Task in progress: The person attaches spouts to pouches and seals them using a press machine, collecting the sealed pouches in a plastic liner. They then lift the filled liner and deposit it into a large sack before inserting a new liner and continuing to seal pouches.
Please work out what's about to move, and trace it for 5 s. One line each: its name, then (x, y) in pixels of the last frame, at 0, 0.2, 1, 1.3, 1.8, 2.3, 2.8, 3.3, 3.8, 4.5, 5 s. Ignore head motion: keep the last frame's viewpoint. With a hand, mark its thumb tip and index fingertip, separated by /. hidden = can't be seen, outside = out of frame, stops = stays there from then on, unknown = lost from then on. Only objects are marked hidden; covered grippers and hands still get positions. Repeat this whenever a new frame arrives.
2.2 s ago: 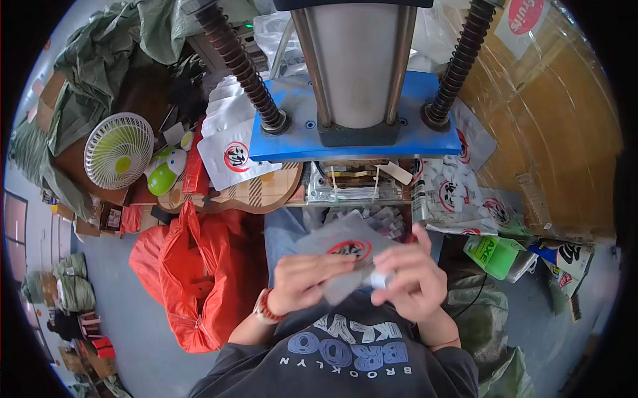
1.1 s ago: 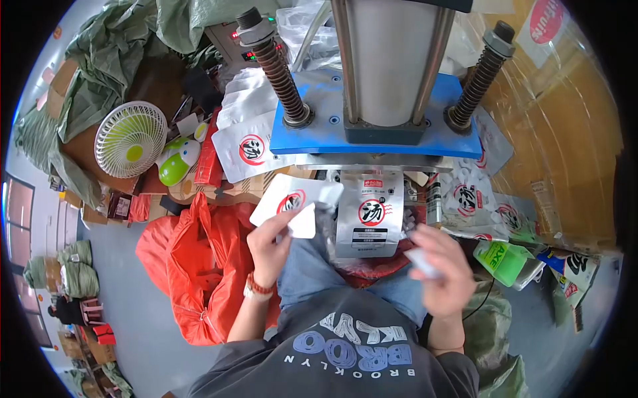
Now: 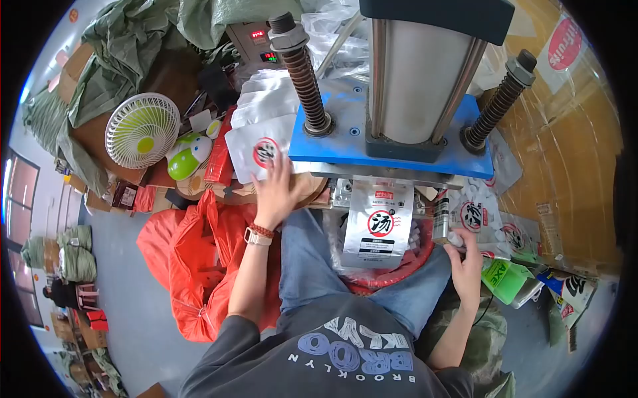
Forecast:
silver printed pouch: (261, 152) (292, 193) (383, 239) (380, 223) (379, 226) hidden hidden hidden hidden hidden hidden
silver printed pouch: hidden (263, 151) (263, 151) (263, 151) (299, 201) (385, 266) (384, 224) (383, 226) hidden hidden hidden
silver printed pouch: hidden hidden hidden hidden (264, 152) (264, 152) (264, 152) (299, 212) (369, 261) (384, 245) (379, 225)
white plastic spout: (455, 239) (460, 250) (387, 192) hidden hidden hidden hidden hidden hidden hidden hidden
white plastic spout: hidden hidden hidden hidden (473, 244) (406, 261) hidden hidden hidden hidden hidden
white plastic spout: hidden hidden hidden hidden hidden hidden hidden (448, 272) (401, 263) (396, 209) hidden
left hand: (307, 181)/(286, 156) (300, 213)/(298, 202) (361, 218)/(364, 225) (362, 200)/(363, 206) (291, 223)/(299, 207) (367, 274)/(370, 263) (365, 207)/(366, 200) (294, 229)/(303, 216) (367, 267)/(374, 260) (375, 242)/(376, 245) (329, 185)/(324, 173)
right hand: (448, 248)/(454, 234) (448, 256)/(465, 243) (450, 243)/(470, 215) (452, 215)/(456, 209) (464, 254)/(477, 239) (398, 277)/(411, 235) (450, 229)/(455, 223) (438, 277)/(458, 263) (395, 281)/(414, 264) (406, 244)/(427, 210) (457, 217)/(459, 203)

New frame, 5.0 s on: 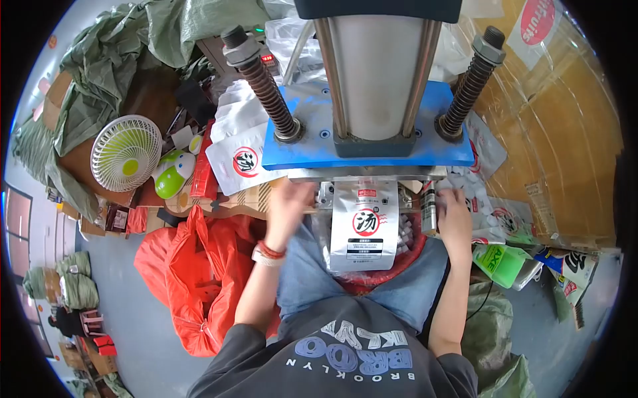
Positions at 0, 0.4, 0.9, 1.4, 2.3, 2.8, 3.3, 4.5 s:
silver printed pouch: (243, 161) (276, 206) (359, 254) (362, 222) (367, 230) hidden hidden hidden
silver printed pouch: hidden (243, 161) (243, 161) (243, 161) (339, 278) (363, 221) (365, 221) hidden
silver printed pouch: hidden hidden hidden hidden (242, 164) (242, 164) (267, 194) (366, 223)
white plastic spout: hidden (444, 244) (375, 236) (374, 222) (370, 195) hidden hidden hidden
left hand: (311, 188)/(305, 177) (270, 226)/(275, 210) (350, 259)/(351, 254) (351, 214)/(349, 216) (332, 292)/(344, 284) (358, 206)/(362, 204) (288, 221)/(280, 198) (309, 185)/(310, 180)
right hand: (444, 207)/(445, 193) (421, 251)/(449, 235) (372, 258)/(385, 224) (440, 224)/(440, 225) (359, 333)/(364, 322) (450, 196)/(459, 179) (445, 242)/(450, 225) (442, 201)/(438, 188)

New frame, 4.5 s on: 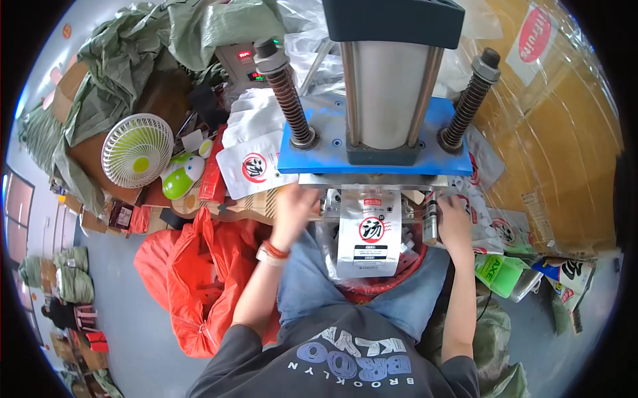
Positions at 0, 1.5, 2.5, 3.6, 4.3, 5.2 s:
silver printed pouch: hidden (251, 167) (369, 251) (372, 235) hidden hidden
silver printed pouch: hidden hidden (252, 173) (332, 273) (369, 231) (368, 236)
silver printed pouch: hidden hidden hidden (252, 172) (252, 172) (287, 217)
white plastic spout: hidden hidden hidden (371, 303) hidden (375, 196)
left hand: (316, 192)/(317, 188) (300, 178)/(288, 172) (363, 243)/(366, 245) (318, 286)/(333, 279) (359, 218)/(361, 216) (295, 229)/(295, 210)
right hand: (443, 213)/(440, 200) (440, 239)/(441, 229) (407, 253)/(433, 220) (361, 317)/(369, 301) (452, 221)/(467, 206) (469, 211)/(475, 196)

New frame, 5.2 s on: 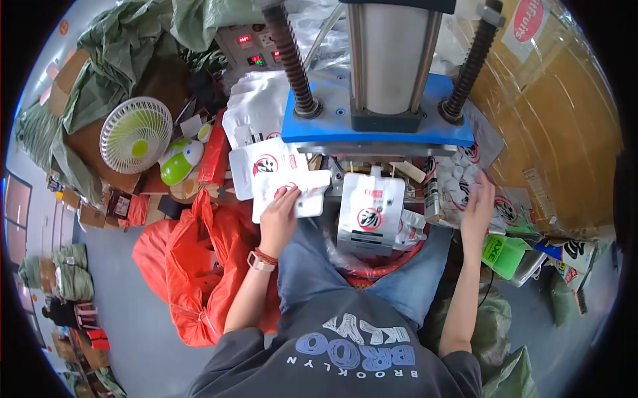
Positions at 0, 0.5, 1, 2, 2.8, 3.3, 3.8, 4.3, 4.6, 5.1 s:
silver printed pouch: (288, 194) (354, 245) (344, 227) (372, 228) (372, 201) (372, 201) hidden hidden hidden hidden
silver printed pouch: (265, 164) (265, 164) (265, 164) (265, 164) (281, 191) (345, 234) (369, 202) (371, 202) (371, 202) hidden
silver printed pouch: hidden hidden hidden hidden (274, 163) (274, 163) (274, 163) (281, 186) (318, 211) (377, 226)
white plastic spout: hidden (388, 272) (388, 249) (386, 213) hidden hidden hidden hidden hidden hidden
white plastic spout: hidden hidden hidden hidden (447, 218) (385, 270) hidden hidden hidden hidden
white plastic spout: hidden hidden hidden hidden hidden hidden hidden (462, 213) (387, 230) (392, 205)
left hand: (296, 209)/(296, 189) (336, 259)/(355, 242) (318, 240)/(319, 234) (365, 251)/(370, 242) (287, 206)/(291, 196) (342, 257)/(349, 245) (364, 188)/(368, 192) (297, 209)/(288, 184) (306, 239)/(322, 225) (370, 231)/(373, 229)
right hand: (471, 188)/(476, 173) (377, 280)/(382, 283) (380, 242)/(373, 224) (383, 253)/(390, 224) (447, 226)/(449, 213) (381, 278)/(389, 274) (466, 206)/(480, 188) (464, 223)/(463, 214) (378, 258)/(395, 234) (391, 228)/(403, 198)

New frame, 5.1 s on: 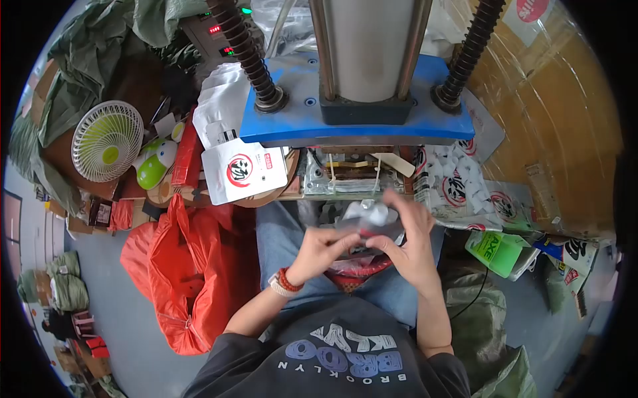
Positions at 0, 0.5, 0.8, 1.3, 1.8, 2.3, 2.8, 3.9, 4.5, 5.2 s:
silver printed pouch: (361, 232) (354, 208) (354, 208) (354, 208) hidden hidden hidden hidden hidden hidden
silver printed pouch: (243, 170) (243, 170) (261, 195) (345, 280) (354, 208) (355, 210) (355, 210) hidden hidden hidden
silver printed pouch: hidden hidden (243, 171) (243, 171) (243, 171) (254, 195) (335, 262) (352, 211) hidden hidden
silver printed pouch: hidden hidden hidden hidden hidden (240, 168) (240, 168) (253, 187) (333, 289) (352, 250)
white plastic spout: (376, 213) (368, 196) (363, 185) (355, 168) hidden hidden hidden hidden hidden hidden
white plastic spout: hidden hidden (462, 229) (378, 309) (374, 264) (367, 221) (361, 183) hidden hidden hidden
white plastic spout: hidden hidden hidden hidden hidden (443, 172) (361, 272) hidden hidden hidden
white plastic spout: hidden hidden hidden hidden hidden hidden hidden (391, 257) (364, 296) (413, 256)
left hand: (354, 235)/(358, 231) (304, 180)/(278, 157) (258, 217)/(263, 203) (350, 306)/(356, 287) (347, 183)/(353, 185) (253, 212)/(257, 197) (333, 273)/(343, 266) (265, 198)/(269, 189) (331, 282)/(344, 275) (339, 255)/(359, 238)
right hand: (377, 233)/(390, 199) (435, 213)/(441, 203) (465, 233)/(471, 212) (363, 320)/(371, 289) (434, 190)/(439, 184) (449, 186)/(451, 171) (388, 290)/(372, 279) (381, 270)/(397, 251) (375, 307)/(369, 297) (405, 264)/(418, 251)

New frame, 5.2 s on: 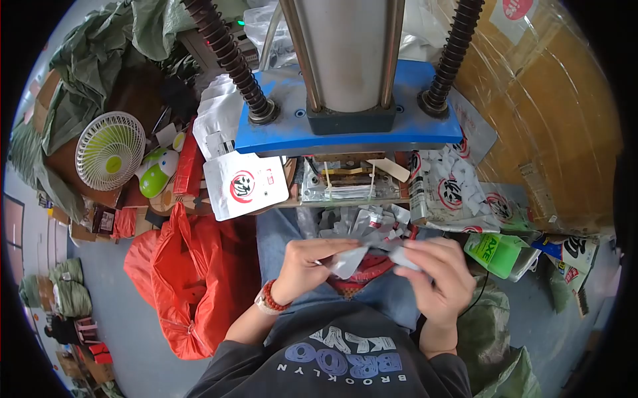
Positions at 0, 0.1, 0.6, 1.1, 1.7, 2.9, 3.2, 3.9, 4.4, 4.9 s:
silver printed pouch: (347, 255) (342, 236) (335, 245) (352, 224) (353, 214) hidden hidden hidden hidden hidden
silver printed pouch: (245, 185) (245, 185) (245, 185) (245, 185) (254, 199) (351, 212) (351, 212) (351, 212) hidden hidden
silver printed pouch: hidden hidden hidden hidden (241, 178) (241, 178) (241, 178) (241, 178) (262, 213) (346, 254)
white plastic spout: (404, 259) (405, 256) (374, 203) (353, 169) hidden hidden hidden hidden hidden hidden
white plastic spout: hidden hidden hidden hidden hidden hidden hidden hidden (448, 282) (390, 244)
left hand: (334, 260)/(353, 242) (330, 256)/(349, 237) (330, 272)/(350, 256) (344, 201)/(349, 204) (269, 217)/(268, 202) (323, 196)/(307, 202) (334, 292)/(331, 287) (263, 203)/(211, 170) (261, 235)/(272, 217) (337, 267)/(345, 258)
right hand: (397, 267)/(408, 254) (412, 269)/(422, 255) (392, 288)/(388, 278) (444, 212)/(453, 185) (444, 199)/(459, 181) (439, 189)/(440, 176) (435, 187)/(439, 182) (432, 189)/(442, 189) (427, 296)/(456, 271) (381, 253)/(400, 237)

